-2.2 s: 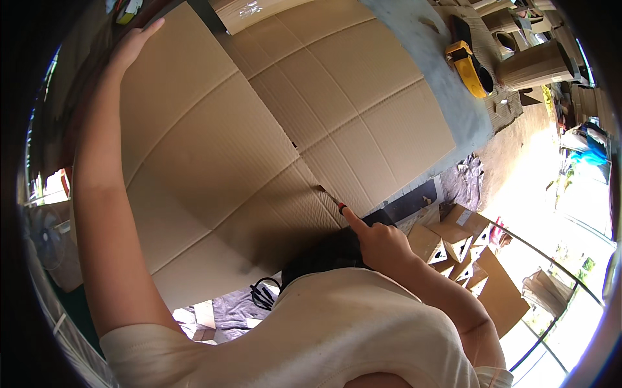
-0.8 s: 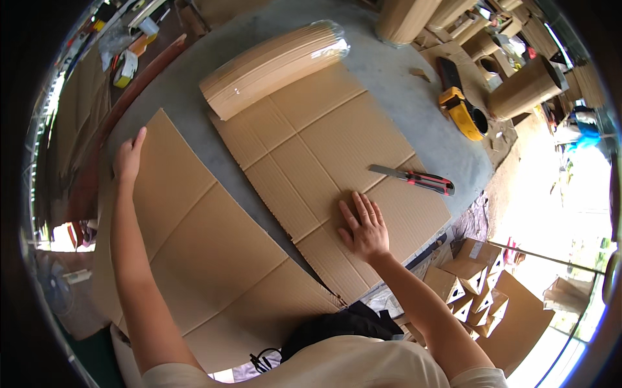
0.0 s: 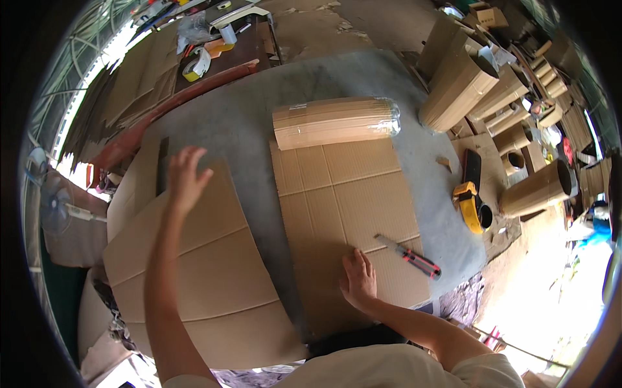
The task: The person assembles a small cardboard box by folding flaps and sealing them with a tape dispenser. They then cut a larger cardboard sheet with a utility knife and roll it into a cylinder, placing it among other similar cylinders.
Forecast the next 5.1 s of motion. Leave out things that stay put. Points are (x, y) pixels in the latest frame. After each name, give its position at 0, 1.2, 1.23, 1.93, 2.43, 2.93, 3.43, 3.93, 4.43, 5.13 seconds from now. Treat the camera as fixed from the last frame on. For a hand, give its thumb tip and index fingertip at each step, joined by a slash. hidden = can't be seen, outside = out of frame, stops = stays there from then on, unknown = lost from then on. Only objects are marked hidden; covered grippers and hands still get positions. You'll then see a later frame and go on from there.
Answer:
red and black utility knife: (412, 257) (401, 258) (404, 261) (464, 245) stops
smaller cut cardboard sheet: (345, 228) (349, 232) (348, 232) (352, 237) (370, 178) (349, 186) (368, 141) (295, 64) (314, 76) (319, 74)
cardboard cylinder with taped end: (335, 122) (335, 122) (335, 122) (328, 187) (356, 221) (343, 219) (338, 146) (268, 72) (274, 70) (274, 70)
left hand: (209, 177)/(205, 158) (366, 322)/(364, 286) (367, 321)/(365, 285) (376, 316)/(379, 297) (371, 256)/(379, 255) (361, 244)/(371, 245) (323, 141)/(313, 143) (257, 94)/(247, 79) (253, 109)/(240, 88) (368, 236)/(367, 221)
right hand: (346, 275)/(347, 254) (412, 274)/(404, 257) (416, 276)/(407, 260) (376, 198)/(367, 158) (388, 178)/(381, 165) (392, 146)/(395, 129) (358, 212)/(375, 171) (279, 105)/(294, 75) (421, 73)/(413, 59) (468, 59)/(466, 52)

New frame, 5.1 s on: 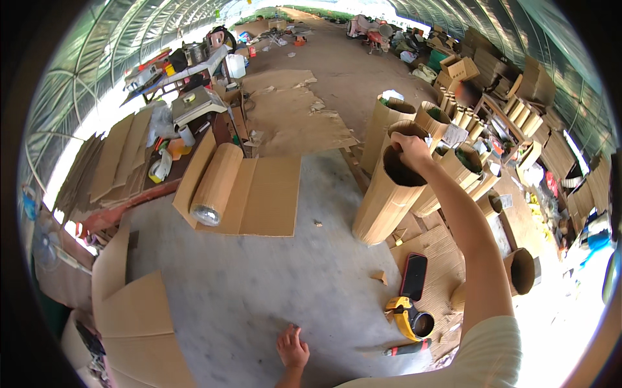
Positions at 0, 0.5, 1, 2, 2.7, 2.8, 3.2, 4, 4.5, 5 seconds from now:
open cardboard cylinder with taped base: (389, 196) (334, 236) (314, 234) (315, 229) (324, 232) stops
cardboard cylinder with white label: (398, 136) (375, 196) (373, 204) (368, 197) stops
cardboard cylinder with green plant: (453, 175) (453, 175) (453, 175) (453, 175) (453, 175) (453, 175) (453, 181) (378, 260) (359, 268) (435, 206)
left hand: (301, 341)/(299, 329) (299, 339)/(297, 327) (307, 303)/(282, 287) (327, 275)/(297, 250) (317, 292)/(303, 272) (318, 301)/(309, 283) (322, 316)/(316, 296) (363, 309)/(319, 277) (358, 305)/(325, 279) (392, 323)/(389, 324)
right hand: (401, 153)/(397, 145) (355, 193)/(356, 176) (401, 176)/(394, 157) (388, 205)/(382, 175) (404, 207)/(405, 192) (397, 232)/(399, 226) (452, 170)/(457, 164) (397, 275)/(405, 273) (370, 300)/(375, 295) (444, 184)/(447, 179)

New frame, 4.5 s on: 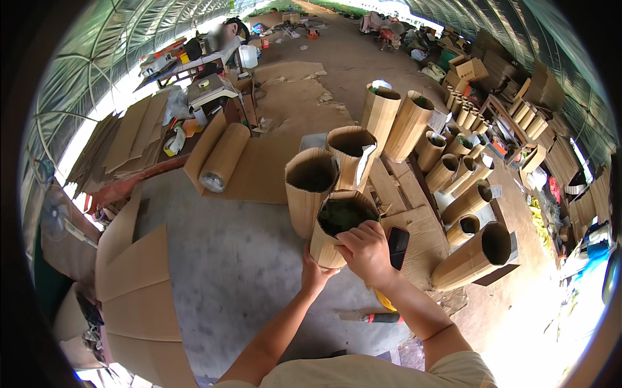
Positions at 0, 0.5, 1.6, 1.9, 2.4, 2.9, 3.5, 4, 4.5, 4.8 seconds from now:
large creased cardboard sheet: (141, 308) (141, 308) (141, 308) (141, 308) (141, 308) (169, 312) (203, 294) (198, 300) (206, 301) (206, 301)
open cardboard cylinder with taped base: (310, 190) (310, 190) (310, 190) (310, 190) (310, 190) (310, 190) (310, 190) (248, 238) (242, 255) (237, 236)
cardboard cylinder with green plant: (340, 229) (406, 174) (410, 169) stops
left hand: (340, 268)/(312, 241) (358, 268)/(357, 271) outside (301, 336)/(292, 320) (193, 364)/(165, 357) (188, 359)/(188, 354) (197, 360)/(202, 370) (237, 362)/(223, 348) (214, 281)/(206, 272) (203, 254)/(199, 249)
right hand: (341, 245)/(344, 239) (413, 153)/(415, 148) (378, 201)/(378, 188) (309, 265)/(305, 261) (200, 343)/(205, 340) (277, 320)/(278, 317) (311, 255)/(320, 234) (223, 262)/(220, 261) (283, 241)/(298, 234) (274, 239)/(288, 231)

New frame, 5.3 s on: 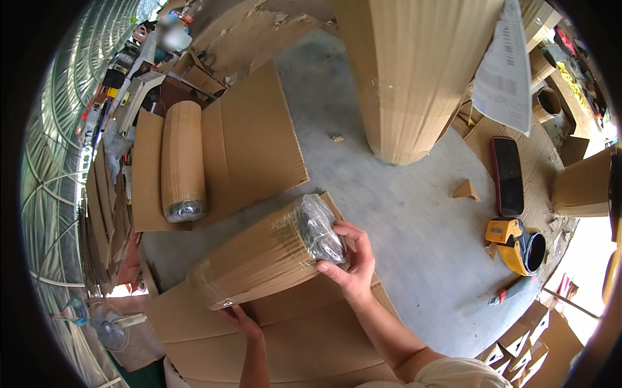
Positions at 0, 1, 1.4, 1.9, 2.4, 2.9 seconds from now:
red and black utility knife: (507, 293) (507, 293) (507, 293) (481, 303) (324, 359) (301, 368)
left hand: (232, 303)/(216, 297) (230, 302)/(215, 294) (234, 295)/(223, 285) (253, 280)/(244, 279) (224, 262)/(209, 253) (224, 259)/(220, 253)
right hand: (317, 264)/(338, 229) (329, 254)/(349, 233) (399, 266)/(405, 257) (492, 308)/(494, 294) (335, 359)/(334, 352) (312, 376)/(315, 365)

